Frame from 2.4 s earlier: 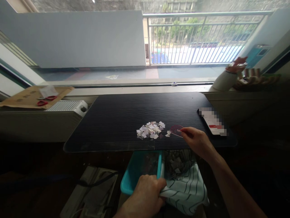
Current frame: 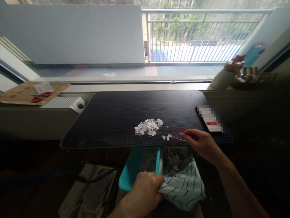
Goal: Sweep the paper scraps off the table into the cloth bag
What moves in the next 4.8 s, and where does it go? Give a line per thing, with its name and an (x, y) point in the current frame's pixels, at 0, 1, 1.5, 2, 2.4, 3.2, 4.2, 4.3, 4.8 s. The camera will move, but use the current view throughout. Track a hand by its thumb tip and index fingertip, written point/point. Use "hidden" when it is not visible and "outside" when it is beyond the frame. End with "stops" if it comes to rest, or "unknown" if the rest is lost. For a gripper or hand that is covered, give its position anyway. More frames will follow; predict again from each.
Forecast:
translucent pink protractor: (179, 134) (176, 139) (177, 138) (174, 140) (173, 139) (175, 126) (177, 135) (172, 140) (171, 141)
teal plastic bin: (140, 168) (140, 168) (138, 168) (136, 168) (136, 168) (137, 168) (155, 165) stops
striped cloth bag: (181, 180) (181, 179) (179, 178) (177, 177) (178, 177) (179, 179) (196, 185) stops
left hand: (158, 194)/(160, 191) (158, 193)/(158, 191) (156, 192)/(158, 190) (154, 192)/(156, 189) (155, 192)/(156, 190) (157, 192)/(157, 191) (172, 198)/(171, 193) stops
right hand: (186, 136)/(183, 136) (182, 140)/(178, 142) (184, 140)/(181, 140) (181, 141)/(178, 143) (180, 140)/(177, 141) (181, 128)/(179, 128) (183, 139)/(179, 137) (181, 143)/(177, 142) (179, 144)/(176, 144)

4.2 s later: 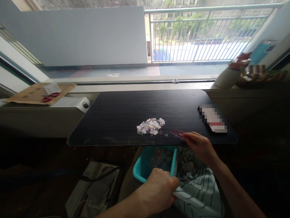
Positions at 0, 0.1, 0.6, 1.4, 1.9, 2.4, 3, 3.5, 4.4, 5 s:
translucent pink protractor: (179, 134) (174, 139) (172, 140) (176, 143) (166, 144) (178, 143) (165, 141) (164, 138) (171, 140) (159, 133)
teal plastic bin: (156, 163) (157, 163) (156, 162) (157, 162) (153, 162) (153, 163) (149, 164) (148, 164) (151, 163) (139, 164)
striped cloth bag: (198, 185) (198, 186) (197, 184) (197, 184) (193, 183) (193, 182) (189, 183) (188, 181) (191, 182) (177, 178)
left hand: (174, 196)/(172, 191) (174, 196)/(172, 191) (174, 195)/(172, 190) (176, 193)/(173, 188) (171, 194)/(169, 188) (171, 194)/(169, 190) (166, 197)/(165, 191) (166, 195)/(164, 190) (168, 195)/(167, 189) (155, 190)/(156, 186)
right hand: (185, 138)/(181, 136) (183, 142)/(179, 141) (181, 143)/(177, 143) (186, 148)/(182, 146) (176, 146)/(172, 145) (186, 148)/(183, 147) (172, 141)/(171, 143) (171, 139)/(169, 140) (179, 140)/(177, 142) (166, 135)/(164, 137)

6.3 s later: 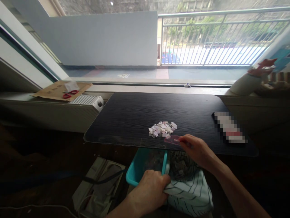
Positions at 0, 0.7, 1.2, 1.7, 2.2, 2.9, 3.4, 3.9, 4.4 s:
translucent pink protractor: (173, 140) (184, 129) (191, 135) (187, 139) (184, 143) (185, 146) (176, 147) (177, 147) (193, 135)
teal plastic bin: (147, 167) (143, 169) (143, 169) (157, 167) (163, 167) (160, 167) (159, 168) (158, 167) (152, 167)
striped cloth bag: (188, 184) (183, 186) (185, 186) (199, 190) (207, 193) (203, 192) (203, 192) (201, 191) (193, 186)
left hand: (164, 193)/(165, 189) (157, 197)/(161, 194) (159, 198)/(163, 193) (172, 200)/(174, 198) (182, 204)/(180, 197) (178, 203)/(177, 197) (177, 202)/(176, 197) (175, 200)/(176, 195) (169, 194)/(169, 193)
right hand: (181, 142)/(178, 143) (191, 131)/(188, 131) (197, 139)/(193, 139) (196, 142)/(193, 143) (192, 146)/(189, 149) (193, 149)/(191, 153) (183, 147)/(182, 152) (186, 148)/(184, 153) (199, 139)/(196, 138)

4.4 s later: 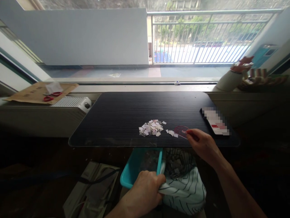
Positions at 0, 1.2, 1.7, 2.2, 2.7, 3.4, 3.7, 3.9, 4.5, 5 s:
translucent pink protractor: (182, 131) (184, 133) (181, 137) (185, 143) (184, 146) (170, 139) (177, 138) (178, 141) (178, 136) (176, 140)
teal plastic bin: (143, 167) (139, 165) (137, 162) (136, 160) (137, 164) (136, 167) (136, 167) (145, 165) (156, 164) (156, 164)
striped cloth bag: (183, 181) (179, 179) (176, 175) (173, 171) (176, 174) (178, 179) (178, 179) (184, 181) (197, 185) (197, 185)
left hand: (159, 192)/(160, 191) (153, 193)/(158, 186) unknown
right hand: (187, 135)/(185, 134) (190, 136)/(186, 136) (187, 141)/(185, 144) (191, 145)/(189, 150) (188, 145)/(188, 151) (178, 140)/(175, 144) (184, 140)/(182, 143) (184, 142)/(182, 145) (184, 139)/(181, 140) (183, 143)/(180, 144)

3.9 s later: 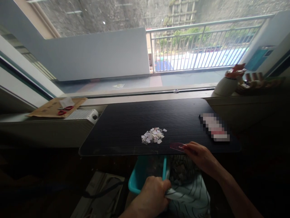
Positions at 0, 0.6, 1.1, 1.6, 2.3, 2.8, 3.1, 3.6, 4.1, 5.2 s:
translucent pink protractor: (178, 147) (179, 143) (177, 146) (172, 152) (173, 151) (176, 147) (169, 139) (175, 142) (173, 149) (180, 151)
teal plastic bin: (148, 172) (159, 171) (159, 171) (159, 171) (159, 171) (158, 171) (153, 172) (140, 174) stops
striped cloth bag: (187, 188) (199, 192) (200, 192) (200, 193) (200, 192) (199, 192) (193, 190) (179, 185) stops
left hand: (165, 197)/(166, 194) (177, 202)/(177, 197) (178, 202)/(177, 196) (178, 202)/(177, 196) (179, 201)/(177, 197) (177, 203)/(176, 197) (171, 202)/(171, 198) (155, 195)/(159, 192) (153, 195)/(158, 190) (156, 195)/(160, 191)
right hand: (184, 148)/(183, 151) (184, 146)/(182, 146) (183, 149)/(180, 150) (180, 152)/(178, 156) (183, 152)/(180, 155) (182, 149)/(181, 152) (175, 142)/(173, 143) (180, 144)/(179, 145) (179, 150)/(179, 153) (186, 152)/(186, 157)

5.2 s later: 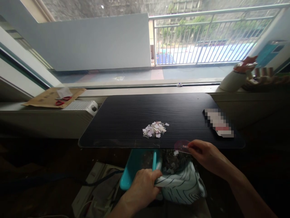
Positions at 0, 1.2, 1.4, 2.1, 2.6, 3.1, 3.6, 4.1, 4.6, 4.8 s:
translucent pink protractor: (183, 146) (169, 133) (176, 133) (170, 141) (167, 145) (172, 135) (175, 136) (180, 147) (181, 128) (180, 131)
teal plastic bin: (139, 167) (139, 167) (139, 168) (151, 166) (150, 167) (145, 167) (142, 168) (139, 168) (138, 169) (138, 170)
striped cloth bag: (179, 178) (180, 178) (179, 179) (191, 184) (189, 184) (184, 181) (182, 182) (180, 179) (178, 180) (179, 181)
left hand: (157, 187)/(161, 183) (155, 191)/(159, 186) (155, 191)/(159, 187) (169, 192)/(169, 189) (168, 193)/(167, 190) (162, 192)/(163, 190) (159, 192)/(161, 190) (156, 189)/(161, 184) (153, 193)/(158, 188) (152, 196)/(158, 190)
right hand: (189, 147)/(189, 152) (173, 134)/(171, 135) (181, 136)/(179, 136) (176, 143)/(174, 145) (174, 146)/(172, 149) (176, 138)/(174, 138) (181, 139)/(179, 140) (185, 148)/(185, 151) (187, 133)/(184, 132) (186, 133)/(184, 133)

